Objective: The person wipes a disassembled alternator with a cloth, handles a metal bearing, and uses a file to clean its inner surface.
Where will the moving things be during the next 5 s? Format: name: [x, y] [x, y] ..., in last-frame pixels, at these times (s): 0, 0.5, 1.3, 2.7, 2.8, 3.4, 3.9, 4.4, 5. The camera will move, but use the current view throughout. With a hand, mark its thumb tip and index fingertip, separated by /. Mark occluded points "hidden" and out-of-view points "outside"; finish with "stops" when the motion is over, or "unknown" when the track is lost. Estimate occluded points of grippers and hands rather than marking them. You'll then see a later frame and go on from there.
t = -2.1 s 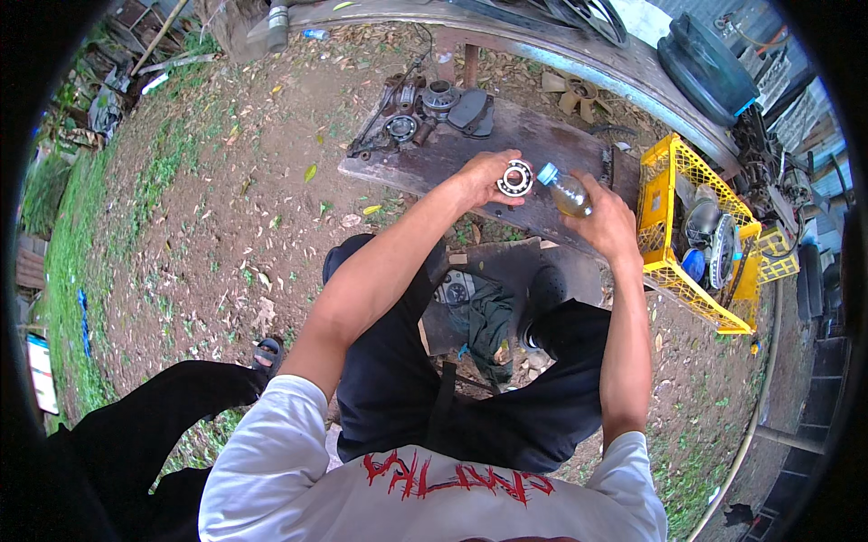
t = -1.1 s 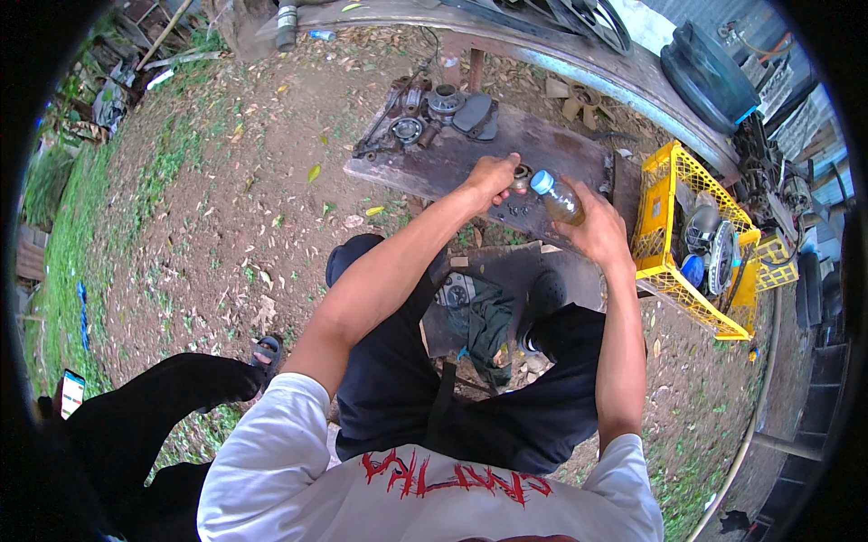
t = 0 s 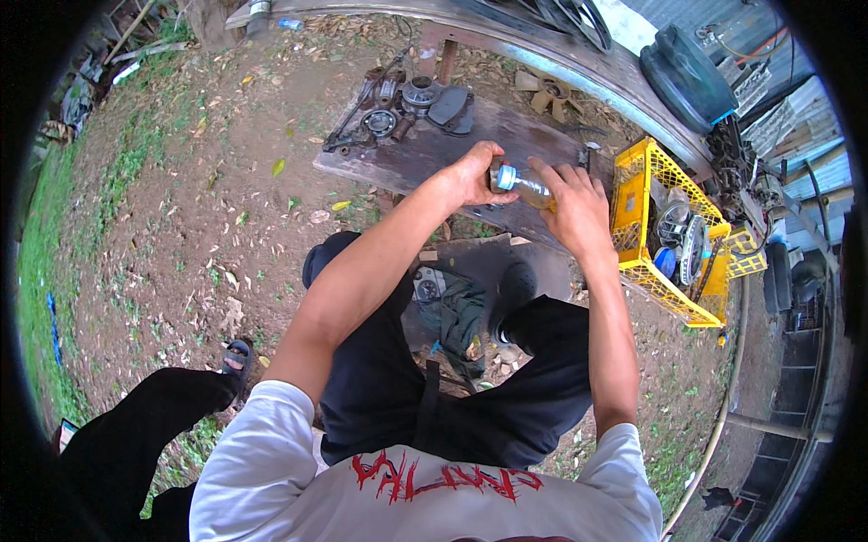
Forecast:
metal ball bearing: [495, 176] [497, 174] [495, 171] [485, 159] [485, 162] [493, 168] [489, 166] [483, 157] [470, 152]
plastic bottle with blue cap: [529, 187] [570, 189] [618, 174] stops
wooden wire brush: [583, 159] [583, 159] [583, 159] [583, 181] [584, 183] [544, 184] [548, 177] [545, 167] [517, 183]
left hand: [503, 149]/[507, 161] [514, 154]/[514, 170] [511, 149]/[510, 157] [476, 126]/[505, 148] [476, 131]/[504, 155] [481, 140]/[501, 150] [475, 142]/[497, 154] [468, 132]/[493, 144] [459, 128]/[481, 134]
right hand: [551, 208]/[540, 161] [550, 197]/[582, 175] [603, 168]/[638, 170] [579, 184]/[571, 198] [581, 192]/[565, 212] [527, 206]/[539, 220] [527, 199]/[543, 214] [528, 191]/[543, 206] [519, 201]/[539, 213]

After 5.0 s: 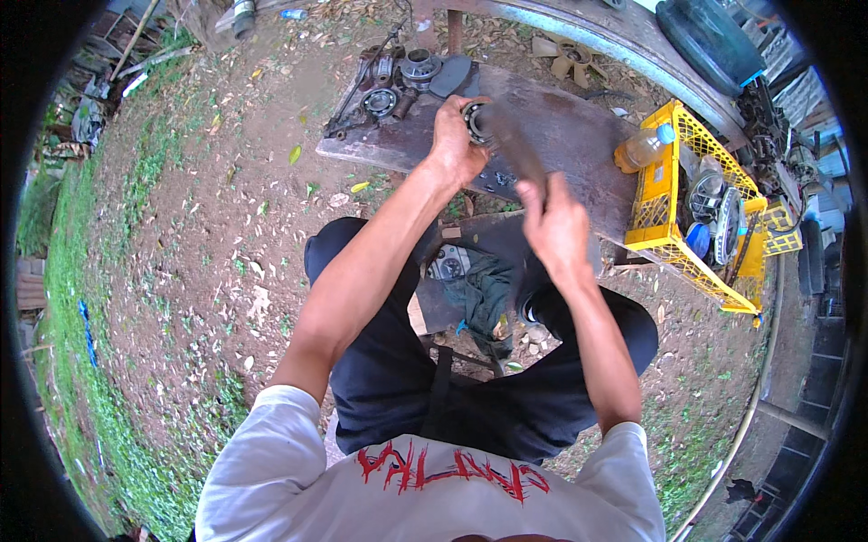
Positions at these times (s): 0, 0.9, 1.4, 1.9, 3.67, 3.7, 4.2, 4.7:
metal ball bearing: [476, 123] [477, 127] [488, 136] [491, 151] stops
wooden wire brush: [518, 154] [539, 158] [567, 141] [530, 159] [555, 158] [558, 151] [545, 154] [554, 153]
left hand: [462, 99]/[486, 103] [459, 100]/[486, 104] [478, 102]/[495, 123] [493, 131]/[500, 137] [490, 127]/[494, 145] stops
right hand: [531, 174]/[557, 186] [535, 177]/[558, 186] [562, 167]/[571, 184] [526, 181]/[556, 189] [535, 179]/[567, 184] [536, 177]/[568, 182] [534, 180]/[565, 187] [541, 173]/[570, 186]

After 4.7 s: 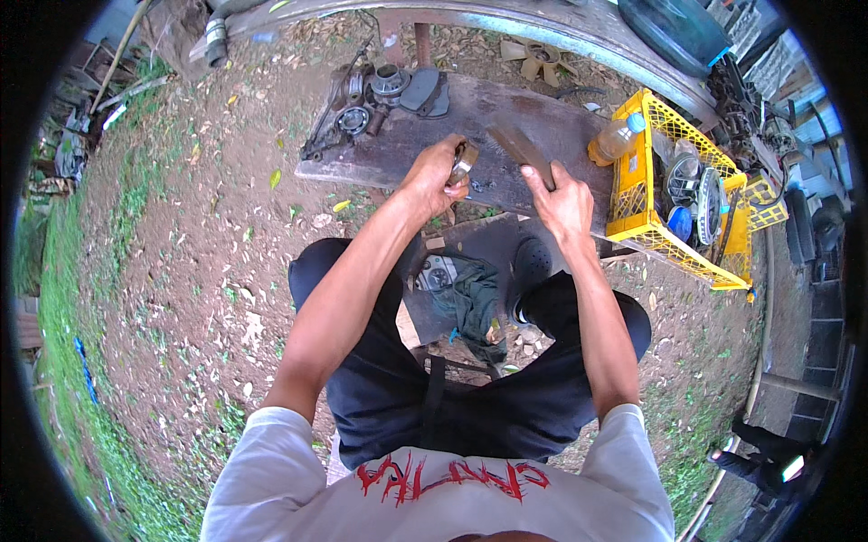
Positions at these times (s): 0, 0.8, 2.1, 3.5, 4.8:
wooden wire brush: [525, 157] [497, 176] [537, 142] [491, 186] [507, 173]
right hand: [514, 178]/[545, 188] [510, 184]/[540, 189] [534, 161]/[546, 185] [495, 200]/[530, 196] [506, 188]/[535, 190]

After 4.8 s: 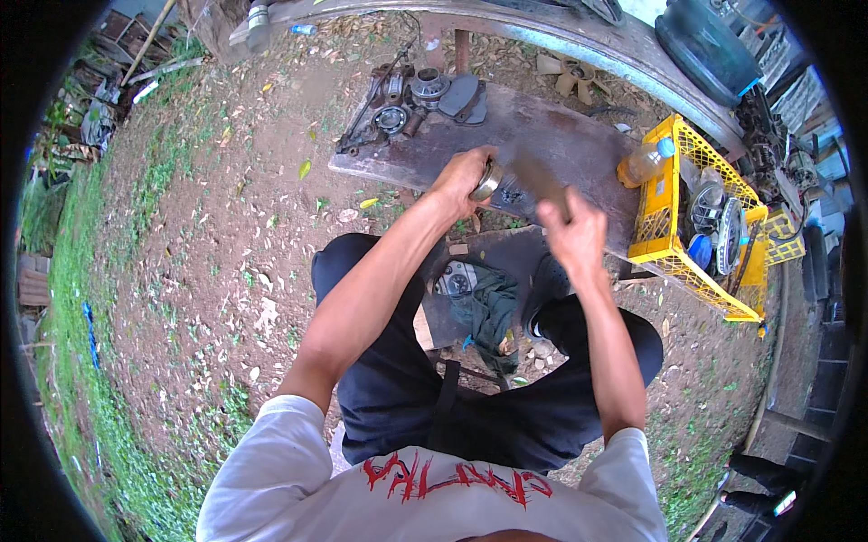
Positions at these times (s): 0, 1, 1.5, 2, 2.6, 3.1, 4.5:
metal ball bearing: [487, 180] [488, 173] [492, 183] [485, 186] [488, 181] [503, 186] [490, 183]
wooden wire brush: [540, 183] [519, 199] [529, 193] [526, 188] [568, 163] [543, 170] [526, 189]
left hand: [497, 146]/[500, 159] [495, 148]/[499, 159] [501, 152]/[503, 165] [497, 156]/[499, 170] [481, 145]/[493, 156] [495, 147]/[523, 156] [466, 128]/[479, 165]
right hand: [538, 197]/[564, 203] [529, 208]/[565, 209] [526, 211]/[561, 208] [528, 204]/[560, 210] [559, 185]/[551, 201] [502, 211]/[520, 200] [538, 199]/[557, 211]

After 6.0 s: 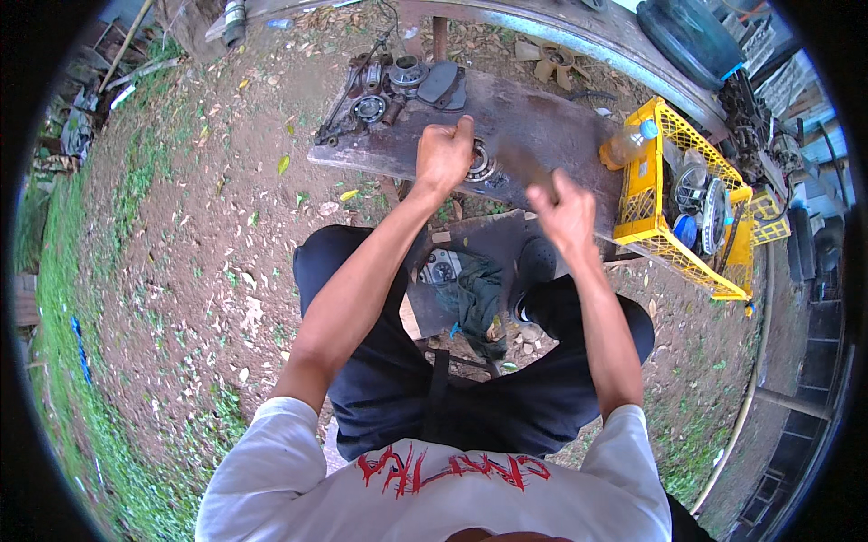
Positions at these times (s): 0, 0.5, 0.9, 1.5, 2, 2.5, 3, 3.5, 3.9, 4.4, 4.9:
metal ball bearing: [476, 160] [476, 155] [477, 159] [484, 144] [471, 146] [475, 155] [473, 157] [477, 157] [471, 156] [491, 179] [489, 158]
wooden wire brush: [529, 171] [514, 171] [519, 167] [542, 153] [534, 152] [520, 157] [510, 160] [511, 161] [514, 158] [541, 152] [548, 147]
left hand: [472, 116]/[466, 156] [472, 117]/[480, 150] [474, 120]/[484, 150] [478, 114]/[475, 141] [460, 118]/[467, 124] [464, 125]/[467, 131] [446, 120]/[456, 132] [437, 117]/[457, 131] [430, 117]/[452, 132] [477, 128]/[490, 151] [459, 116]/[487, 137]
right hand: [524, 186]/[551, 188] [524, 181]/[552, 180] [522, 180]/[553, 185] [527, 170]/[551, 175] [519, 174]/[544, 184] [516, 171]/[542, 186] [512, 170]/[540, 182] [508, 175]/[535, 185] [519, 166]/[541, 179] [506, 173]/[523, 171] [511, 176]/[529, 178]

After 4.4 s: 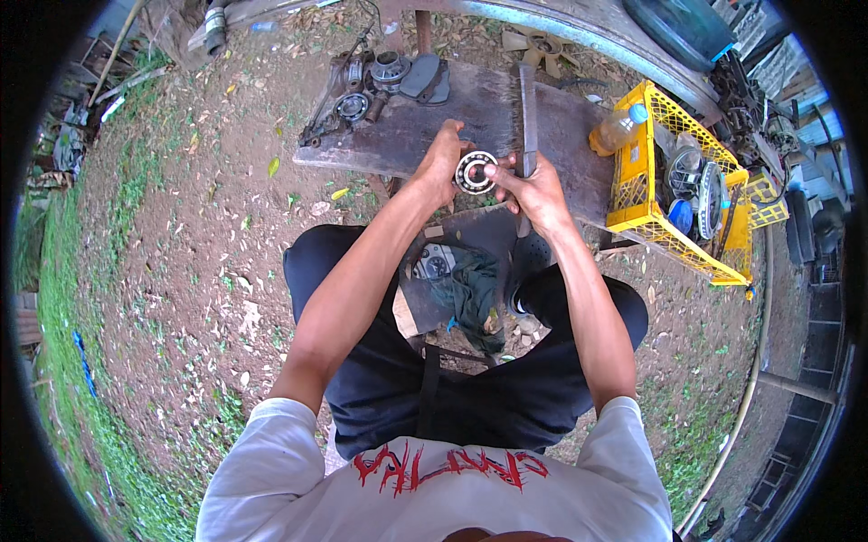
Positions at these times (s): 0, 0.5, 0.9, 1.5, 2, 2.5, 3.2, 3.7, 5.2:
metal ball bearing: [476, 172] [472, 151] [454, 147] [430, 154] [446, 190] [438, 254] [444, 267] [456, 204] hidden
wooden wire brush: [525, 142] [532, 136] [499, 150] [556, 146] [532, 157] [532, 157] [532, 157] [532, 157] hidden
dark green cloth: [469, 287] [469, 287] [469, 287] [469, 287] [469, 287] [473, 289] [465, 282] [476, 232] [496, 158]
left hand: [459, 121]/[475, 144] [439, 111]/[469, 130] [411, 108]/[437, 124] [409, 116]/[438, 129] [453, 165]/[462, 179] [435, 234]/[438, 248] [434, 245]/[451, 263] [435, 182]/[467, 196] [484, 105]/[490, 123]
right hand: [490, 165]/[508, 162] [495, 168]/[515, 169] [507, 181]/[519, 170] [551, 167]/[573, 140] [489, 207]/[491, 199] [473, 307]/[486, 307] [472, 264]/[470, 272] [512, 208]/[494, 200] [520, 114]/[515, 111]

